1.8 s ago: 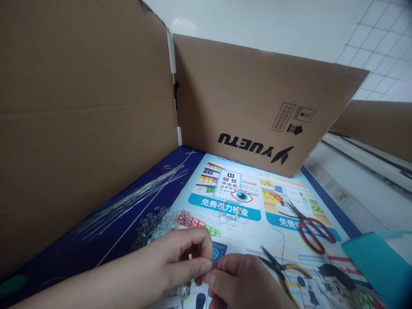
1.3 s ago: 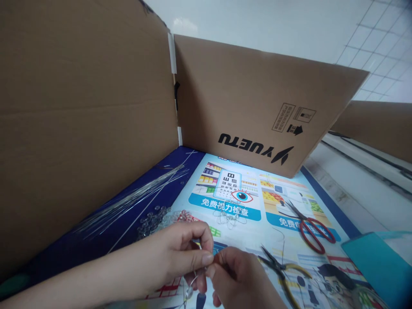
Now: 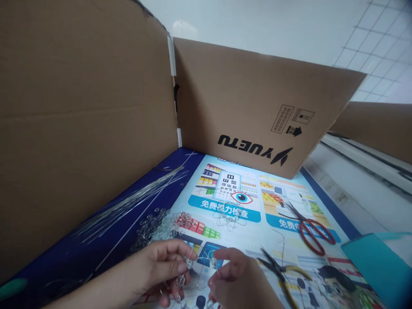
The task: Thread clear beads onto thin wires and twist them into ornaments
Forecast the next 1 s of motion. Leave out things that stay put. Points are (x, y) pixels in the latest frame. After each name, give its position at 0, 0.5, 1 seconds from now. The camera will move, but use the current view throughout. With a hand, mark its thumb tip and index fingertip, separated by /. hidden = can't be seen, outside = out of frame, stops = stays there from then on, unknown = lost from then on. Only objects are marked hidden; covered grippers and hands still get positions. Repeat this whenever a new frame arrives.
left hand: (193, 262)/(193, 258) (192, 272)/(194, 265) (193, 268)/(194, 263)
right hand: (215, 284)/(212, 258) (219, 279)/(211, 250) (212, 258)/(206, 272)

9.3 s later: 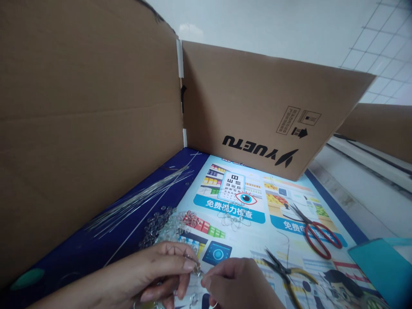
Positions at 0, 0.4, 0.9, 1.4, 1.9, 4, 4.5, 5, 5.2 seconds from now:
clear bead and wire ornament: (192, 290) (192, 287) (196, 287) (196, 289) (196, 287) (212, 307) stops
yellow-handled pliers: (287, 276) (287, 276) (287, 276) (287, 276) (287, 276) (287, 276) (287, 276) (292, 282) (289, 295)
left hand: (200, 259)/(200, 273) (197, 281)/(196, 292) (186, 282)/(198, 291) (197, 266)/(186, 289) (194, 257)/(191, 298) unknown
right hand: (208, 281)/(201, 290) (214, 275)/(202, 284) (216, 279)/(202, 286) (210, 276)/(195, 283) (210, 276)/(202, 287) unknown

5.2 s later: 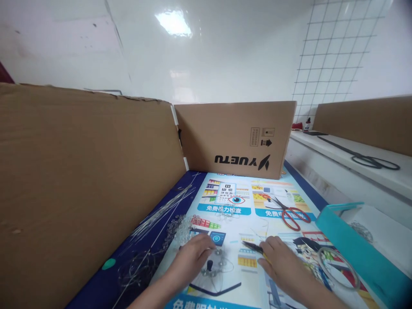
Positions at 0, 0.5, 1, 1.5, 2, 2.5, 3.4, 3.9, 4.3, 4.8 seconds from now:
clear bead and wire ornament: (212, 261) (218, 262) (218, 268) (224, 268) (226, 273) stops
yellow-handled pliers: (260, 251) (245, 257) (245, 261) (246, 262) (247, 263) (249, 267) (247, 267) (246, 268) stops
left hand: (211, 251)/(217, 255) (217, 256)/(225, 248) (215, 255)/(220, 255) (218, 259)/(222, 261) (217, 263)/(221, 255) (220, 259)/(223, 263) (222, 262)/(222, 268) stops
right hand: (263, 257)/(262, 252) (246, 263)/(243, 255) (246, 265)/(242, 256) (248, 264)/(245, 261) (249, 265)/(246, 261) (251, 268)/(250, 269) (252, 266)/(253, 276) (252, 264)/(257, 279) (250, 264)/(255, 281) (249, 266)/(250, 278)

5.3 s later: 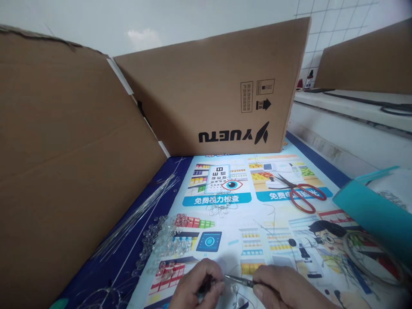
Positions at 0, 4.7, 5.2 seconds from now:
left hand: (219, 283)/(219, 287) (218, 288)/(220, 296) (219, 285)/(220, 294)
right hand: (259, 288)/(258, 299) (254, 281)/outside unknown

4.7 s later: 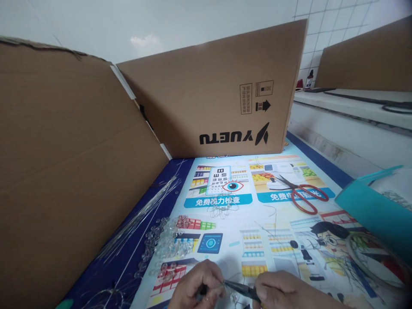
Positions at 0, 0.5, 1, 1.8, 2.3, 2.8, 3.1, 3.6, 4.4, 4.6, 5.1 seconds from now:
clear bead and wire ornament: (229, 296) (230, 294) (233, 290) (236, 256) (235, 257) (234, 255) (234, 261) stops
yellow-handled pliers: (250, 293) (252, 287) (254, 283) (279, 272) (285, 278) (288, 285) (286, 293) hidden hidden hidden hidden
left hand: (219, 290)/(220, 298) (220, 287)/(221, 296) (226, 283)/(222, 286) (238, 233)/(234, 244) (230, 236)/(232, 236) (224, 232)/(228, 228) (218, 262)/(227, 257) (226, 271)/(227, 259) (223, 277)/(228, 247) (223, 277)/(228, 248) (221, 277)/(225, 247)

